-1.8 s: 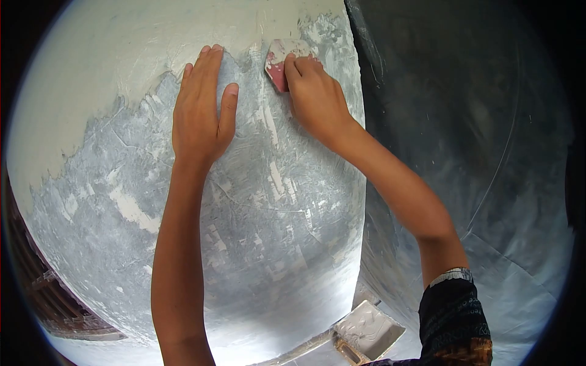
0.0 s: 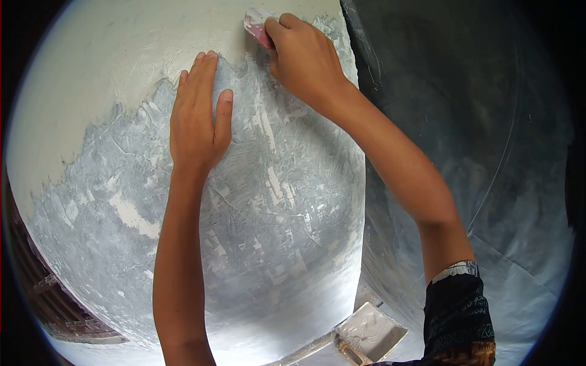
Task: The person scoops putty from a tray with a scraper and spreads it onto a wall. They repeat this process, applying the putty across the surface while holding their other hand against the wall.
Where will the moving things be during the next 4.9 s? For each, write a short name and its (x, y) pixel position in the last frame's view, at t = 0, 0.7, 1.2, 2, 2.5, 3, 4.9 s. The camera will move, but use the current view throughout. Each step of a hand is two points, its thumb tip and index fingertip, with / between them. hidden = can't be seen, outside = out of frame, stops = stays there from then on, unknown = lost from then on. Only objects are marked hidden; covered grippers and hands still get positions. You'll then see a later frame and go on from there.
red putty scraper: (261, 28) (274, 7) (276, 22) (277, 93) (269, 89) (252, 92) (289, 88)
right hand: (273, 49)/(272, 44) (275, 11)/(287, 17) (293, 47)/(286, 34) (295, 101)/(293, 91) (285, 100)/(285, 92) (269, 107)/(269, 93) (305, 98)/(300, 86)

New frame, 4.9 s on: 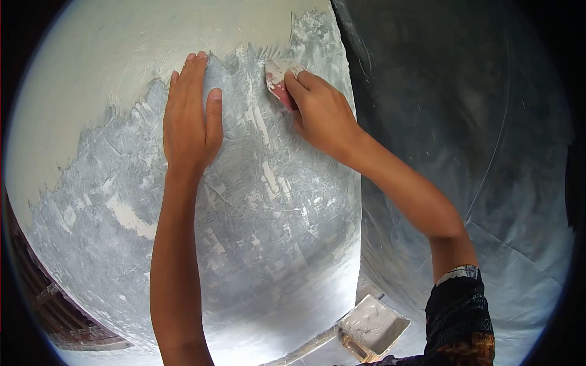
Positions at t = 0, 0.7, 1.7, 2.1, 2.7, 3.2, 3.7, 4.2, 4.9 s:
red putty scraper: (281, 82) (289, 22) (287, 20) (284, 13) (284, 5) (242, 86) (236, 53) (232, 50) (250, 51)
left hand: (209, 90)/(206, 55) (210, 89)/(206, 55) (214, 89)/(205, 57) (216, 90)/(208, 57) (216, 90)/(207, 57) (200, 100)/(193, 66) (168, 116)/(168, 78) (182, 101)/(180, 64) unknown
right hand: (298, 92)/(292, 79) (301, 45)/(299, 33) (298, 41)/(299, 37) (298, 37)/(295, 28) (286, 11)/(294, 13) (259, 99)/(255, 86) (242, 69)/(246, 67) (237, 68)/(243, 62) (257, 77)/(260, 68)

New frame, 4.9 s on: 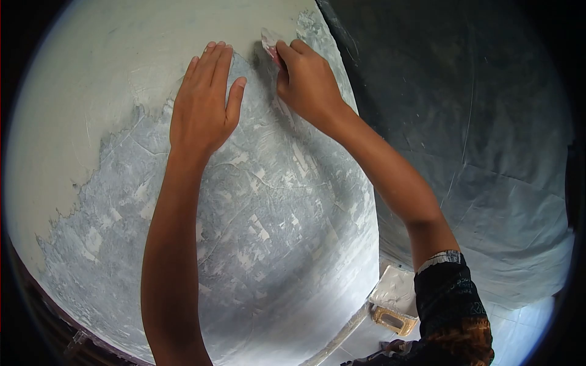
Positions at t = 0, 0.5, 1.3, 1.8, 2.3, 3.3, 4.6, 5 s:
red putty scraper: (272, 48) (285, 36) (267, 77) (266, 82) (254, 78) (272, 60) (281, 51) (286, 35)
right hand: (281, 68)/(282, 61) (293, 58)/(292, 52) (284, 88)/(283, 80) (283, 90)/(279, 77) (266, 87)/(269, 81) (289, 78)/(286, 66) (294, 68)/(293, 62) (296, 57)/(295, 50)

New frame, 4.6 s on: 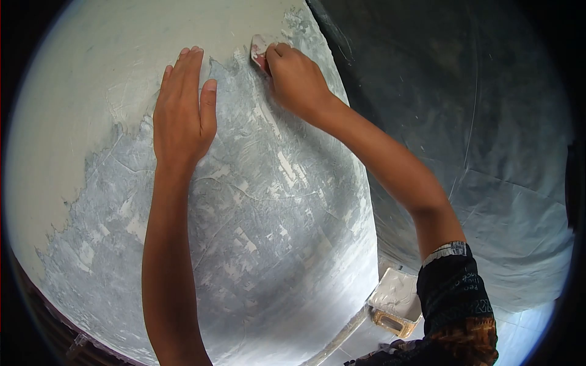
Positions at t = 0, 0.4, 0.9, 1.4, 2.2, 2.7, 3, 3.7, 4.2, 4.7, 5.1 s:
red putty scraper: (261, 55) (266, 37) (248, 53) (312, 167) (402, 212) (404, 288) (395, 308) (401, 319) (411, 311) (388, 307) (381, 302)
left hand: (209, 81)/(200, 53) (204, 81)/(200, 51) (203, 80)/(198, 50) (219, 90)/(209, 61) (373, 208)/(367, 192) (385, 268)/(383, 260) (381, 287)/(379, 281) (382, 294)/(380, 290) (383, 298)/(380, 295) (377, 300)/(374, 299) (376, 301)/(372, 301)
right hand: (276, 72)/(274, 66) (278, 59)/(277, 52) (265, 73)/(260, 61) (316, 174)/(308, 173) (407, 216)/(402, 217) (405, 292)/(406, 293) (398, 313)/(396, 312) (400, 321)/(400, 324) (413, 313)/(412, 312) (393, 306)/(392, 307) (384, 303)/(384, 303)

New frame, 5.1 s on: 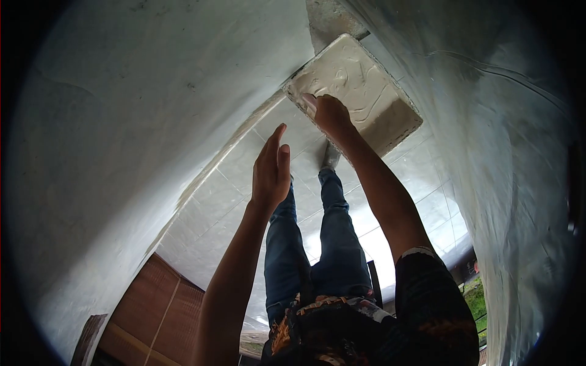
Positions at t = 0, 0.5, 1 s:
red putty scraper: (310, 103) (322, 86) (321, 96)
right hand: (316, 108)/(317, 106) (326, 90)/(329, 89) (323, 98)/(327, 95)

